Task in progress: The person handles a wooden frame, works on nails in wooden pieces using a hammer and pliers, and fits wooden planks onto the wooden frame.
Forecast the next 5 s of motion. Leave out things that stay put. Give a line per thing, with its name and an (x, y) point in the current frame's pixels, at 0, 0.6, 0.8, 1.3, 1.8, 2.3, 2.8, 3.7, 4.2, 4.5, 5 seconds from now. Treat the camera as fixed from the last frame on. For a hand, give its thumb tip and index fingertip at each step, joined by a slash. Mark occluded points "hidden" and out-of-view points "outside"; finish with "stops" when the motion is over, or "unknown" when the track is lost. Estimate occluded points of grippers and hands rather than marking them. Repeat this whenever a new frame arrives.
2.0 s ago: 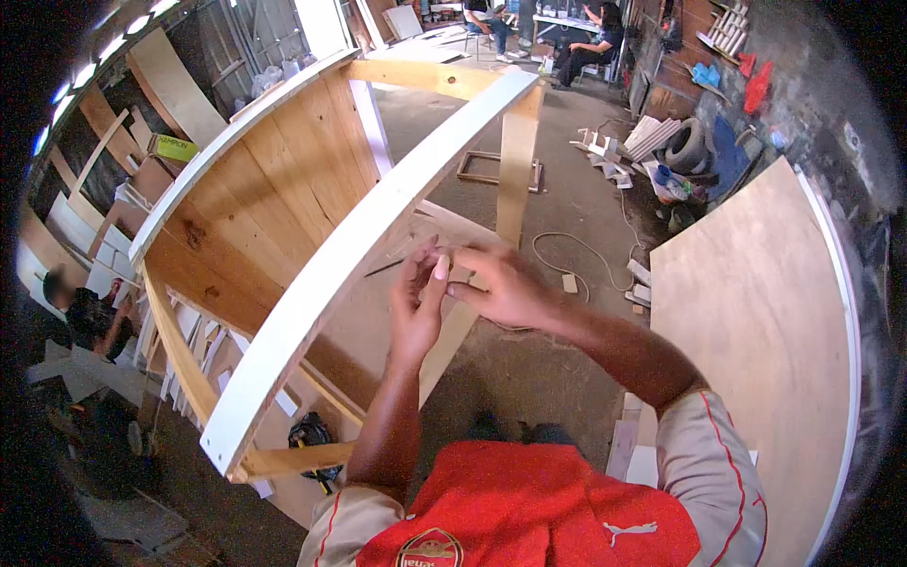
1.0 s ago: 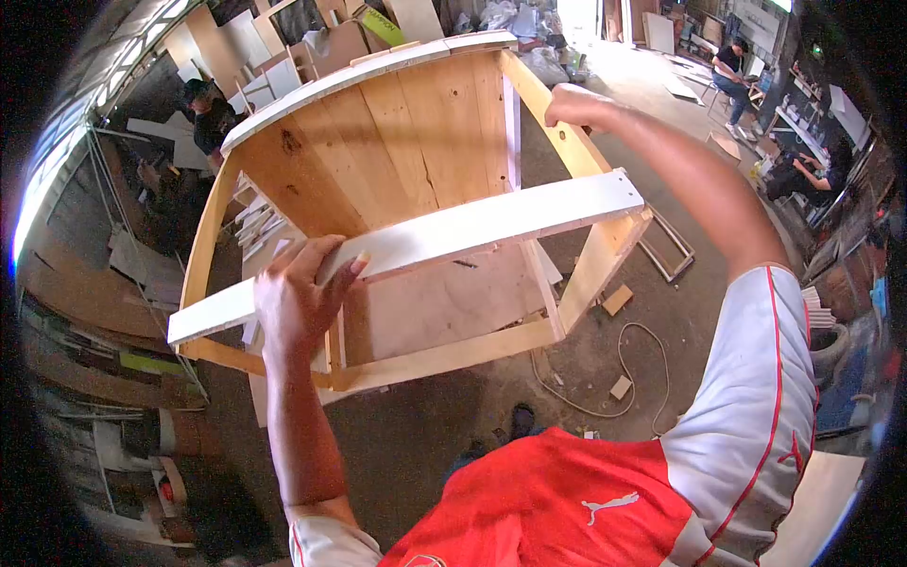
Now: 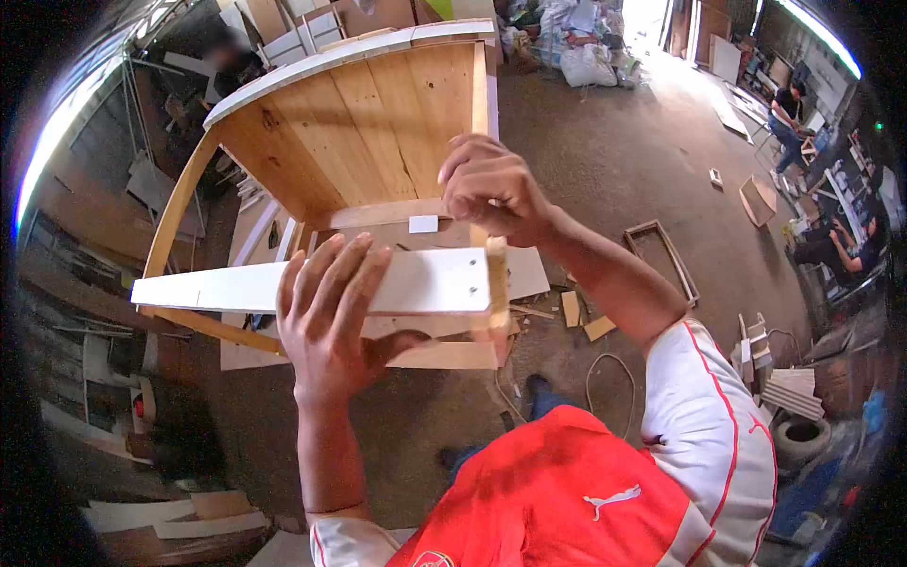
wooden table frame with plank top: (354, 198) (364, 193) (360, 192) (351, 193) (262, 236) (255, 268) (349, 227) (478, 123) (427, 120) (422, 119) (415, 127)
left hand: (433, 332)/(378, 253) (438, 317)/(386, 243) (433, 322)/(384, 248) (437, 314)/(383, 252) (412, 321)/(384, 277) (403, 336)/(378, 296) (424, 320)/(390, 285) (535, 87)/(501, 85) (499, 80)/(484, 87) (484, 105)/(486, 114) (497, 107)/(470, 140)
right hand: (448, 204)/(468, 210) (453, 194)/(481, 200) (451, 187)/(474, 203) (453, 194)/(467, 200) (472, 183)/(464, 203) (471, 201)/(468, 189) (500, 168)/(476, 149) (544, 68)/(533, 57) (491, 65)/(470, 70) (501, 60)/(472, 63) (515, 61)/(477, 53)

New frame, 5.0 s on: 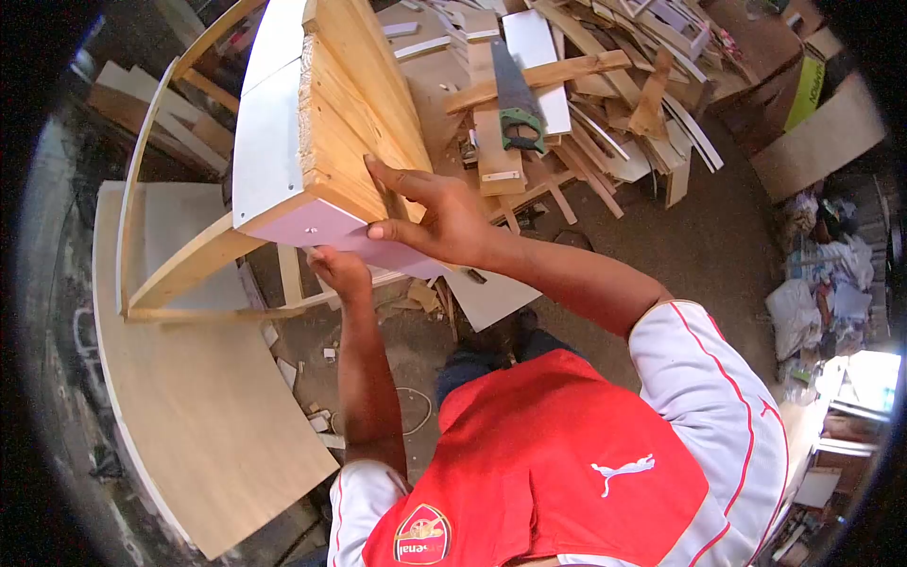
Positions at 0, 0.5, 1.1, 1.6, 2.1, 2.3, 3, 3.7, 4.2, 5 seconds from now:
wooden table frame with plank top: (291, 156) (266, 234) (276, 227) (304, 210) (300, 213) (287, 212) (321, 295) (467, 465) (540, 504) (569, 552)
left hand: (307, 246)/(305, 223) (254, 322)/(261, 282) (293, 313)/(287, 303) (315, 363)/(326, 355) (342, 399)/(353, 391) (352, 404)/(361, 395) (463, 457)/(458, 444) (638, 473)/(626, 464) (696, 458)/(684, 452) (680, 517)/(670, 510)
right hand: (376, 241)/(376, 158) (323, 326)/(307, 263) (331, 325)/(303, 284) outside (333, 10)/(331, 7) (316, 12)/(309, 7) (296, 16)/(281, 27) (211, 301)/(221, 318) (338, 506)/(334, 504) outside

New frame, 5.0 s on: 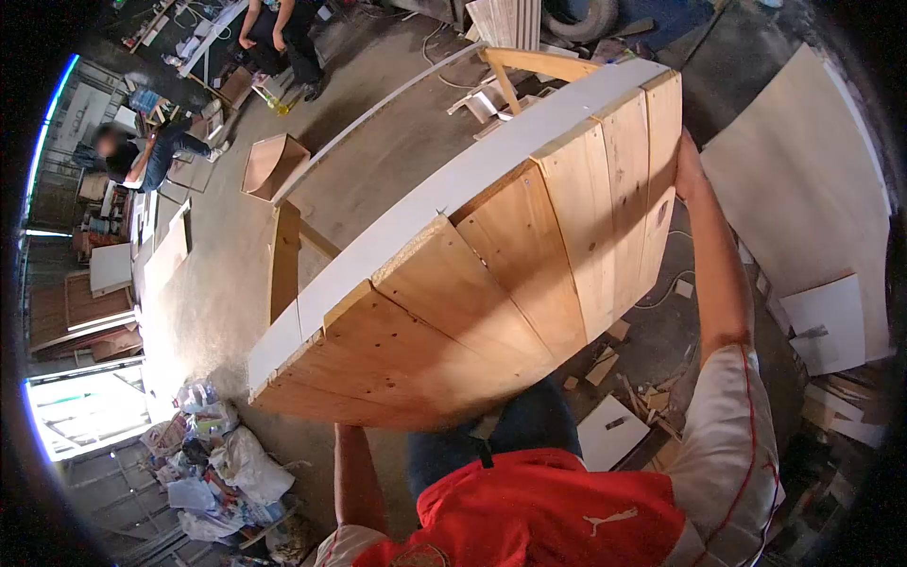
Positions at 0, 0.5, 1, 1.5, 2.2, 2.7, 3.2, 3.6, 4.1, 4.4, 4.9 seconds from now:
wooden table frame with plank top: (475, 241) (434, 236) (443, 248) (441, 242) (436, 251) (443, 259) (450, 248) stops
left hand: (322, 376)/(339, 367) (315, 313)/(334, 310) (326, 311)/(346, 306) (327, 308)/(346, 301) (330, 306)/(349, 295) (327, 301)/(346, 289) (347, 304)/(322, 306) (419, 339)/(395, 312) (488, 359)/(475, 335) (484, 355)/(467, 332) (657, 451)/(657, 453)
right hand: (677, 125)/(657, 125) (542, 78)/(541, 86) (515, 77)/(518, 86) (487, 85)/(518, 87) (488, 114)/(500, 104) (495, 188)/(505, 165) (448, 265)/(456, 234) (453, 311)/(470, 289) (504, 406)/(520, 387) (531, 417)/(548, 398) (662, 468)/(681, 454)

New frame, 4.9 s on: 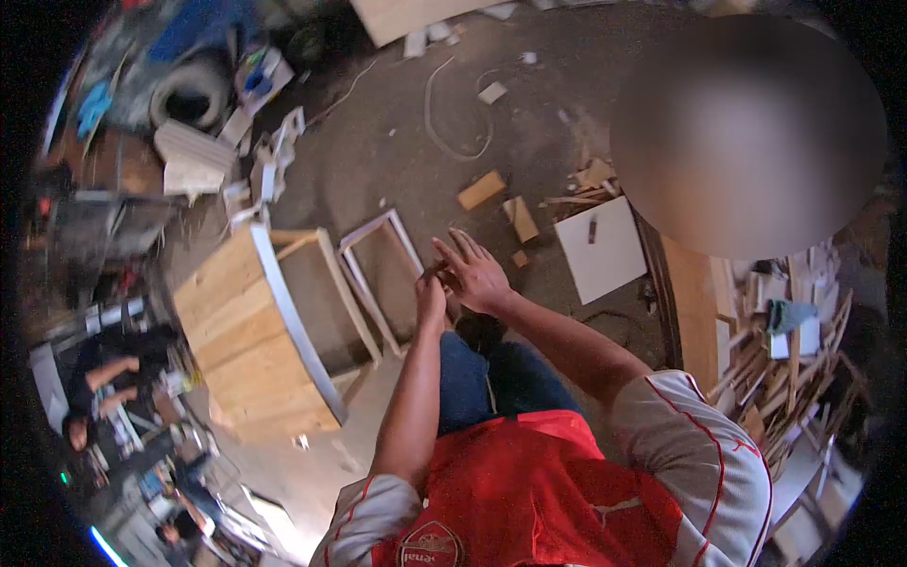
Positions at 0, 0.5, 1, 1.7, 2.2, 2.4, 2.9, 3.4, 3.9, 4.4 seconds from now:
small wood blocks and pen: hidden (737, 163) (737, 163) (737, 163) (738, 161) (733, 173) (731, 160) (769, 125) (785, 145) (793, 148)
left hand: (435, 267)/(450, 262) (602, 96)/(599, 115) (708, 73)/(694, 80) (728, 66)/(720, 68) (737, 55)/(729, 55) (758, 73)/(754, 73) (792, 101)/(808, 116) (800, 111)/(808, 126) (802, 121)/(803, 126) (811, 127)/(812, 134)
right hand: (441, 276)/(437, 239) (609, 106)/(630, 84) (711, 90)/(733, 99) (728, 123)/(736, 134) (748, 144)/(757, 163) (744, 152)/(745, 171) (741, 144)/(735, 149) (773, 108)/(770, 112) (789, 128)/(785, 133) (801, 114)/(797, 116)

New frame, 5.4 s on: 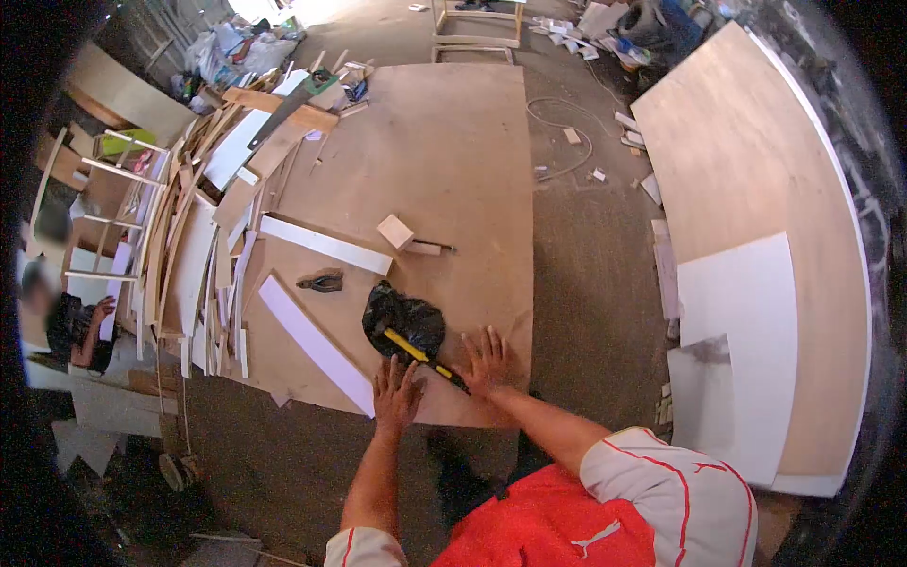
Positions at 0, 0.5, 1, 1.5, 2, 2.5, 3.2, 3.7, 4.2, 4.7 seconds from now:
yellow-handled hammer: (415, 353) (410, 350) (413, 351) (410, 349) (384, 324) (370, 314) (367, 289) stops
black plastic bag: (402, 325) (402, 325) (402, 325) (403, 326) (390, 310) (378, 302) (376, 282) stops
pale pink wooden strip: (317, 346) (317, 346) (313, 343) (302, 325) (287, 318) (282, 316) (278, 310) (275, 302) (278, 300) (271, 297)
left hand: (422, 389)/(414, 363) (378, 406)/(369, 383) (357, 383)/(322, 367) (331, 365)/(301, 347) (301, 359)/(280, 341) (293, 352)/(274, 332) (283, 353)/(268, 330) (275, 344)/(259, 325) (277, 349)/(261, 330) (262, 348)/(250, 328)
right hand: (455, 366)/(466, 334) (436, 384)/(447, 366) (442, 381)/(452, 366) (437, 381)/(447, 365) (396, 364)/(408, 353) (375, 356)/(383, 343) (361, 333)/(375, 320) stops

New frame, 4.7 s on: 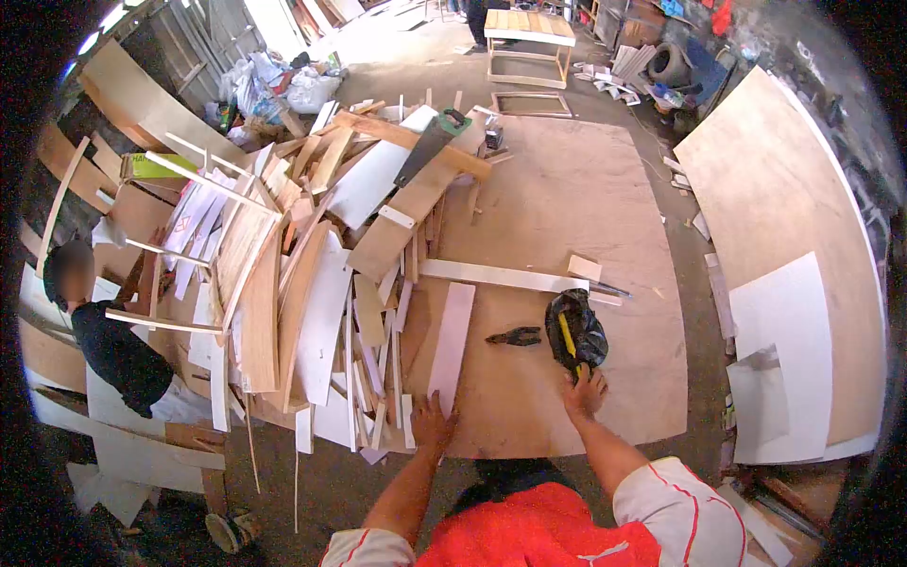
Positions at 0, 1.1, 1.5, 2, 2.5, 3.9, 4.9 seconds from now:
pale pink wooden strip: (449, 354) (387, 369) stops
narrow wooden drawer box: (315, 315) (305, 324) (298, 337) (323, 347) (438, 388) (726, 456) (730, 380)
left hand: (456, 411)/(433, 392) (381, 429)/(370, 412) (381, 427)/(364, 410) (316, 421)/(333, 401) (369, 468)/(398, 437) (720, 500)/(713, 502) (704, 441)/(693, 436)
right hand: (570, 376)/(586, 364) (294, 333)/(304, 329) (299, 331)/(305, 328) (344, 326)/(340, 329) (471, 375)/(463, 369) (743, 455)/(727, 447) (745, 405)/(743, 384)

